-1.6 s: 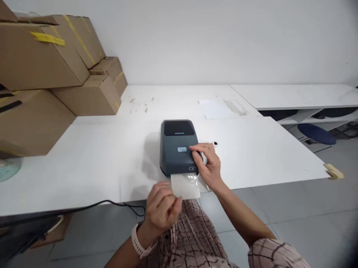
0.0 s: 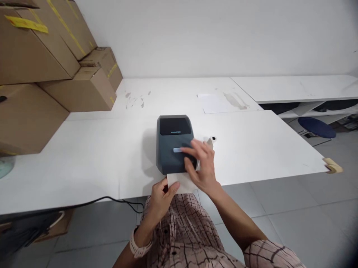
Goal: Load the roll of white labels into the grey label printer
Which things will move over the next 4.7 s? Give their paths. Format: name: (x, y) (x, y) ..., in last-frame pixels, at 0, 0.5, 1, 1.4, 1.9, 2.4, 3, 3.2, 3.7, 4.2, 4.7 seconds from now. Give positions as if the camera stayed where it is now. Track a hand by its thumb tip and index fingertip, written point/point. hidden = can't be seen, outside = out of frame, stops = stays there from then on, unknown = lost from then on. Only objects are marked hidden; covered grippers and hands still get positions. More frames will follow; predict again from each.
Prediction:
grey label printer: (175, 144) (177, 146) (177, 144) (175, 130) (174, 125) stops
wide roll of white labels: (181, 183) (180, 187) (180, 187) (180, 187) (180, 187) (170, 137) (198, 120) (197, 125) stops
small narrow roll of white labels: (213, 141) (213, 141) (213, 141) (213, 141) (213, 141) (213, 141) (213, 141) (213, 141) (225, 132) (172, 143) (171, 143)
left hand: (176, 182)/(175, 186) (167, 167)/(154, 149) (155, 164)/(152, 145) (158, 134)/(152, 122) (161, 143)/(158, 127) stops
right hand: (185, 160)/(192, 138) (185, 169)/(193, 144) (197, 164)/(199, 143) (193, 97)/(199, 78) (172, 97)/(180, 69) (173, 148)/(161, 121) (195, 126)/(195, 106) (206, 130)/(205, 112) (221, 138)/(209, 128) (175, 145)/(165, 140) (176, 177)/(169, 161)

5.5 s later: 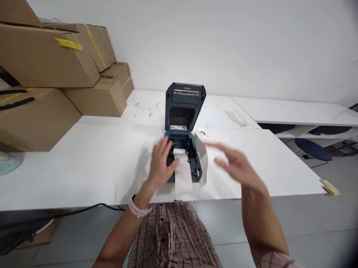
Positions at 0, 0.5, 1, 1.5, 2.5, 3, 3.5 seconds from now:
grey label printer: (182, 136) (183, 144) (181, 151) (179, 153) (182, 152) (182, 138) hidden
small narrow roll of white labels: (180, 153) (182, 153) (184, 187) (184, 187) (184, 187) (184, 187) (177, 151)
left hand: (180, 158)/(174, 141) (182, 198)/(186, 198) (176, 159)/(167, 147) (166, 181)/(164, 180) (164, 169)/(161, 153) (175, 148)/(165, 130) unknown
right hand: (207, 158)/(198, 140) (222, 112)/(201, 106) (195, 163)/(203, 147) (195, 163)/(199, 149) (191, 180)/(201, 155) (198, 115)/(212, 86) (176, 151)/(173, 150)

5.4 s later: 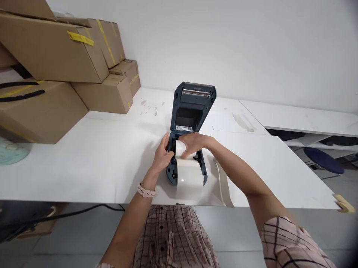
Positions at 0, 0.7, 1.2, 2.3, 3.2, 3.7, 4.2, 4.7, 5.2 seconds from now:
grey label printer: (188, 134) (188, 136) (188, 134) (188, 134) (186, 155) (186, 155) (189, 153) (188, 155) (192, 151)
wide roll of white labels: (185, 148) (185, 149) (186, 148) (192, 198) (192, 198) (196, 197) (190, 202) (182, 148) (182, 148)
left hand: (173, 153)/(168, 132) (171, 151)/(172, 134) (195, 174)/(201, 165) (170, 167)/(158, 148) (177, 162)/(165, 148) (191, 193)/(184, 204) (181, 192)/(175, 206) (184, 179)/(163, 159) (173, 161)/(166, 141)
right hand: (182, 158)/(180, 147) (174, 206)/(172, 173) (172, 206)/(172, 181) (206, 165)/(199, 154) (198, 164)/(203, 146) (200, 164)/(203, 147) (187, 170)/(186, 162) (205, 176)/(207, 160) (215, 161)/(216, 141)

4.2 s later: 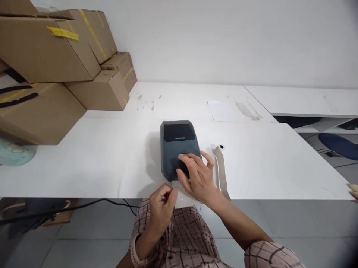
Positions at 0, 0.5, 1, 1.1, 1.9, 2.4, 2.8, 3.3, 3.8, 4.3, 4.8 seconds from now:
grey label printer: (180, 148) (181, 150) (182, 146) (180, 140) (182, 132) (181, 132) (179, 130) (179, 129) (178, 131) stops
wide roll of white labels: (185, 197) (178, 143) (178, 143) (178, 143) (178, 143) (179, 142) (178, 142) (176, 144) (189, 138) (207, 131) (206, 133)
left hand: (176, 187)/(170, 200) (178, 174)/(158, 155) (163, 158)/(158, 137) (154, 138)/(155, 126) (168, 148)/(161, 129) stops
right hand: (179, 165)/(177, 158) (200, 171)/(203, 153) (208, 156)/(210, 133) (202, 135)/(211, 111) (175, 127)/(170, 120) (170, 133)/(167, 118) (168, 134)/(167, 116) (170, 143)/(166, 130) (193, 152)/(177, 114) (206, 136)/(207, 118) (221, 151)/(218, 145)

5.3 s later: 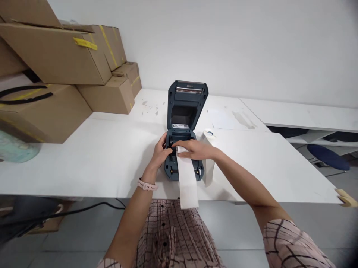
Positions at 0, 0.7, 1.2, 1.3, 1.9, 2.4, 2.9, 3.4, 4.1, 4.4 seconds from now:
grey label printer: (184, 136) (183, 135) (184, 134) (184, 134) (184, 134) (186, 136) (188, 146) (185, 152) (184, 152) (187, 150)
small narrow roll of white labels: (182, 151) (177, 145) (180, 146) (180, 147) (182, 150) (183, 152) (186, 152) (186, 152) (188, 187) (185, 186)
left hand: (172, 150)/(169, 131) (173, 149)/(169, 131) (173, 149)/(169, 131) (173, 150)/(169, 131) (175, 146)/(166, 131) (200, 204)/(200, 181) (152, 183)/(158, 189) (178, 157)/(169, 144) (186, 181)/(182, 196) (181, 187)/(175, 202)
right hand: (177, 154)/(170, 148) (184, 192)/(177, 168) (180, 183)/(169, 175) (182, 183)/(171, 172) (188, 189)/(171, 174) (219, 109)/(214, 96) (218, 119)/(200, 113) (194, 160)/(203, 143) (194, 162)/(201, 146) (189, 168)/(195, 150)

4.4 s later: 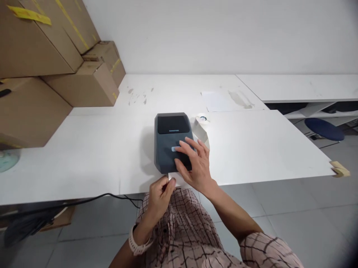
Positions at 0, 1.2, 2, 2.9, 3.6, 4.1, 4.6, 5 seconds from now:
grey label printer: (173, 142) (173, 123) (174, 125) (173, 126) (174, 119) (173, 123) (173, 122) (171, 121)
wide roll of white labels: (202, 122) (202, 122) (202, 122) (202, 124) (166, 132) (166, 139) stops
small narrow roll of white labels: (177, 179) (173, 142) (219, 144) (211, 141) stops
left hand: (173, 180)/(169, 195) (167, 140)/(155, 124) (161, 141)/(155, 124) (161, 139)/(151, 123) (160, 139)/(147, 123) (159, 139)/(147, 123) (160, 138)/(152, 124) (183, 161)/(183, 144)
right hand: (178, 161)/(181, 143) (183, 87)/(193, 60) (225, 158)/(207, 144) (205, 130)/(200, 117) (171, 144)/(166, 128) (168, 148)/(162, 133) (171, 184)/(164, 161) (182, 200)/(168, 176)

